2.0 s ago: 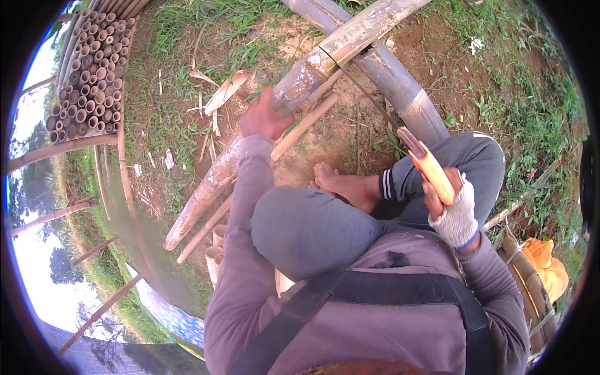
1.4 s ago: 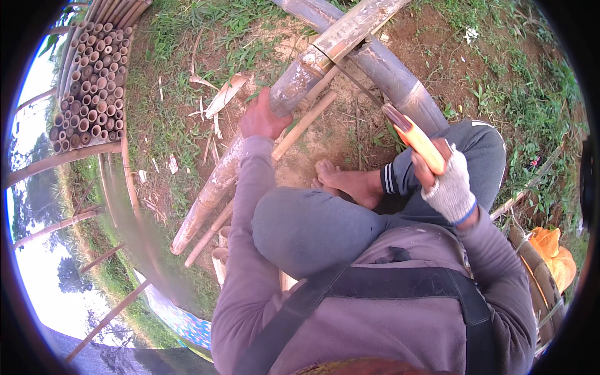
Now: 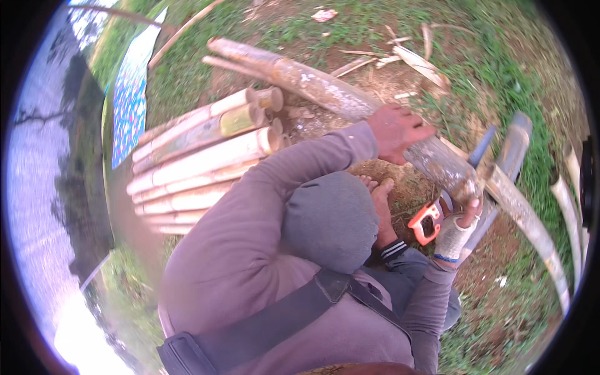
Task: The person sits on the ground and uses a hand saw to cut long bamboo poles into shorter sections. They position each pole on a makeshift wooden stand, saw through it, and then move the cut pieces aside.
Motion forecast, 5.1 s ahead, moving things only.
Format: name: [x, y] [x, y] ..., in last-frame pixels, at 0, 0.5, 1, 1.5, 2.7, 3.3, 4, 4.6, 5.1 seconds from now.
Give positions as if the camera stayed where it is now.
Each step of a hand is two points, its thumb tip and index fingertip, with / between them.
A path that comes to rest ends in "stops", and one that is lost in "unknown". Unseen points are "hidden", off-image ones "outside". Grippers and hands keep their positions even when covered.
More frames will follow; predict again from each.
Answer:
short mottled bamboo section: [352, 103] [311, 118] [280, 137] [220, 168] [196, 194] [190, 193] stops
left hand: [400, 159]/[429, 131] [301, 100]/[328, 109] [289, 101]/[292, 101] [197, 171]/[187, 190] [286, 161]/[262, 141] [256, 147]/[246, 135] [389, 161]/[394, 142] unknown
right hand: [478, 197]/[473, 183] [475, 221]/[488, 193] [498, 183]/[483, 165] [377, 154]/[364, 158] [400, 211]/[411, 204] [304, 243]/[313, 216] [363, 223]/[368, 217] unknown

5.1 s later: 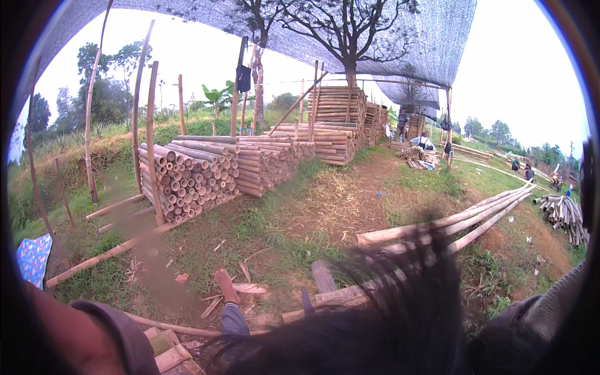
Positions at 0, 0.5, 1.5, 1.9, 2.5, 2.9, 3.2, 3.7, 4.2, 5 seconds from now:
left hand: [221, 265]/[215, 267] [220, 264]/[214, 268] outside/[257, 362] stops
right hand: [253, 332]/[240, 305] [418, 276]/[438, 240] [309, 358]/[309, 354] [310, 351]/[315, 349] stops

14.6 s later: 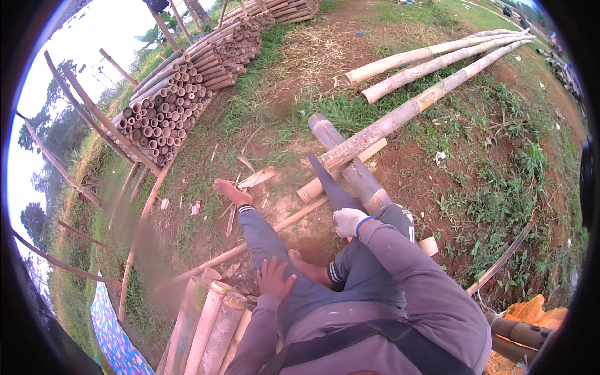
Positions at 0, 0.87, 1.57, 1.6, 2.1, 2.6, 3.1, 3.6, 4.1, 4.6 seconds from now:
long bamboo pole: [422, 101] [422, 101] [422, 101] [422, 101] [422, 101] [420, 105] [405, 121] [363, 141] [321, 183] [321, 183]
left hand: [296, 277]/[286, 265] [190, 278]/[187, 272] [232, 188]/[229, 175] [239, 181]/[236, 167] [301, 183]/[302, 164] [347, 172]/[339, 149] [318, 193]/[319, 171] [193, 260]/[191, 239] [261, 263]/[252, 247] [256, 247]/[258, 234]
right hand: [338, 230]/[340, 225] [337, 235]/[337, 228] [376, 275]/[373, 260] [378, 275]/[374, 258] [376, 225]/[381, 212] [370, 228]/[382, 201] [375, 222]/[386, 201] [333, 140]/[324, 147] [245, 202]/[249, 211] [326, 221]/[332, 215]

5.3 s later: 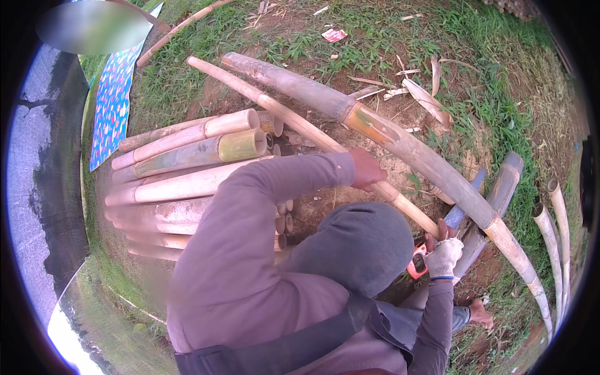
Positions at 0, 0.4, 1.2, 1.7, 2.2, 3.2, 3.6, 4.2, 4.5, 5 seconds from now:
hand saw with orange handle: [448, 225] [448, 225] [448, 225] [433, 223] [438, 296] [493, 275] [492, 275] [499, 263] [495, 281] [480, 300]
long bamboo pole: [445, 178] [445, 178] [472, 217] [472, 213] [484, 212] [484, 209] [485, 211] [487, 215] [490, 216] [482, 209]
thin bamboo measuring stick: [323, 141] [354, 130] [409, 147] [443, 173] [480, 209] [483, 210] [483, 211] [486, 216] [488, 217] [415, 206]
left hand: [369, 193]/[375, 178] [422, 212]/[434, 194] [440, 194]/[467, 175] [445, 203]/[480, 186] [480, 232]/[503, 212] [482, 229]/[499, 211] [482, 229]/[501, 212] [484, 234]/[501, 216] [487, 234]/[498, 222] [451, 203]/[473, 183]
right hand: [429, 238]/[441, 221] [475, 251]/[485, 237] [488, 227]/[497, 217] [394, 265]/[404, 255] [421, 337]/[429, 331] [480, 305]/[483, 302] [477, 304]/[482, 303] [487, 294]/[487, 292] [481, 312]/[481, 309] [453, 324]/[456, 325]

